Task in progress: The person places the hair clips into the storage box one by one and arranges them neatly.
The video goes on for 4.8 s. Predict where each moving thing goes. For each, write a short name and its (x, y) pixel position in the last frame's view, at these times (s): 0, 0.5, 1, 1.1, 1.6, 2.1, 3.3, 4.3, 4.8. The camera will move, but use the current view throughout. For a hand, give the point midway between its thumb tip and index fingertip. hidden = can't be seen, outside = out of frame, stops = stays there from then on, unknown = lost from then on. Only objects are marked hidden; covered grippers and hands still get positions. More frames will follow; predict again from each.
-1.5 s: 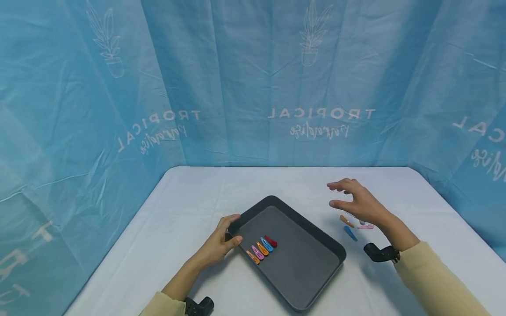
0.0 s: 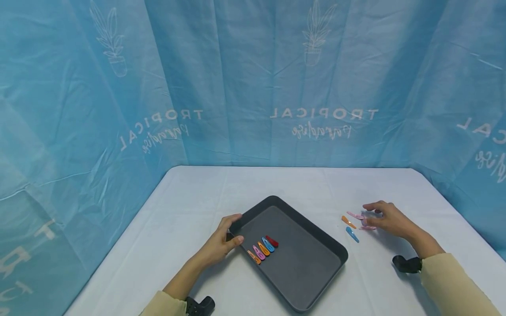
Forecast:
purple hair clip: (364, 220) (364, 219) (364, 218) (364, 219) (364, 219) (365, 218) (338, 203) (299, 211) (286, 222)
right hand: (355, 214) (354, 217) (354, 219) (354, 218) (354, 218) (356, 216) (329, 204) (291, 210) (277, 220)

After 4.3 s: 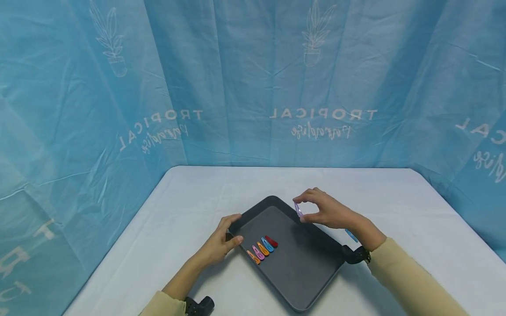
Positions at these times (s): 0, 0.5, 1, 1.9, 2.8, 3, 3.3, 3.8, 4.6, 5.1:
purple hair clip: (299, 211) (286, 222) (279, 230) (277, 237) stops
right hand: (291, 210) (277, 220) (271, 228) (269, 236) (268, 237) (268, 237) (269, 235) (275, 220) (309, 203) (331, 202)

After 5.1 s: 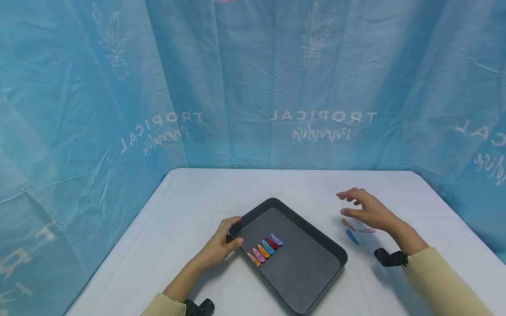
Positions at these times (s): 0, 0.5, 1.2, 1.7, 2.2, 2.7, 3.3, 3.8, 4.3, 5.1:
right hand: (331, 204) (347, 207) (355, 213) (354, 216) (349, 217) stops

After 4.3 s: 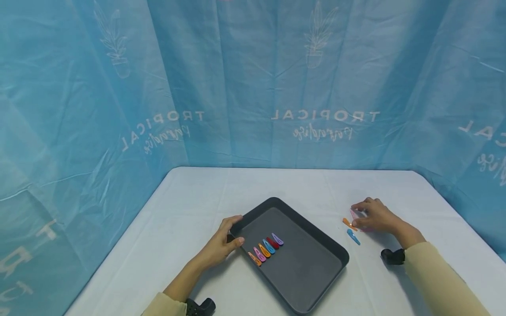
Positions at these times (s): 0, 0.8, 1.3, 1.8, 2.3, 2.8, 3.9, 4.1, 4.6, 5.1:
light pink hair clip: (354, 215) (356, 216) (354, 215) (355, 215) (352, 213) (343, 205) (299, 213) (293, 217) (285, 226) (282, 233)
right hand: (345, 216) (348, 216) (346, 216) (346, 217) (345, 212) (335, 206) (290, 212) (284, 216) (277, 225) (274, 232)

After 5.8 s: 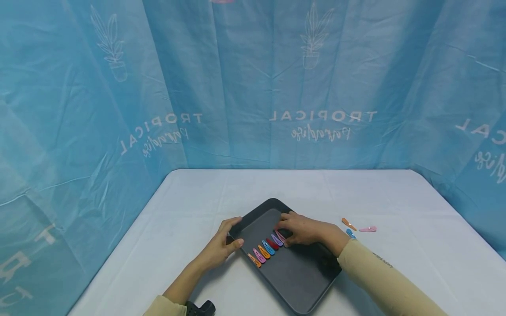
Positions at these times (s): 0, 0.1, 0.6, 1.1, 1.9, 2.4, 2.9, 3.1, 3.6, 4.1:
right hand: (272, 236) (272, 237) (272, 237) (276, 228) (312, 212) (331, 225) (339, 238) (342, 241) (348, 238) (345, 235)

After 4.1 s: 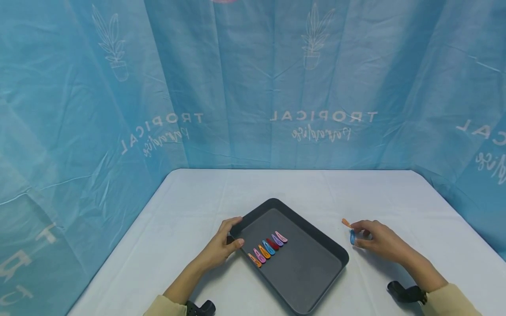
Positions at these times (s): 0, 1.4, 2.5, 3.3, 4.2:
blue hair clip: (353, 237) (353, 237) (325, 216) (300, 217) (288, 228)
right hand: (345, 235) (343, 236) (317, 215) (291, 216) (280, 226)

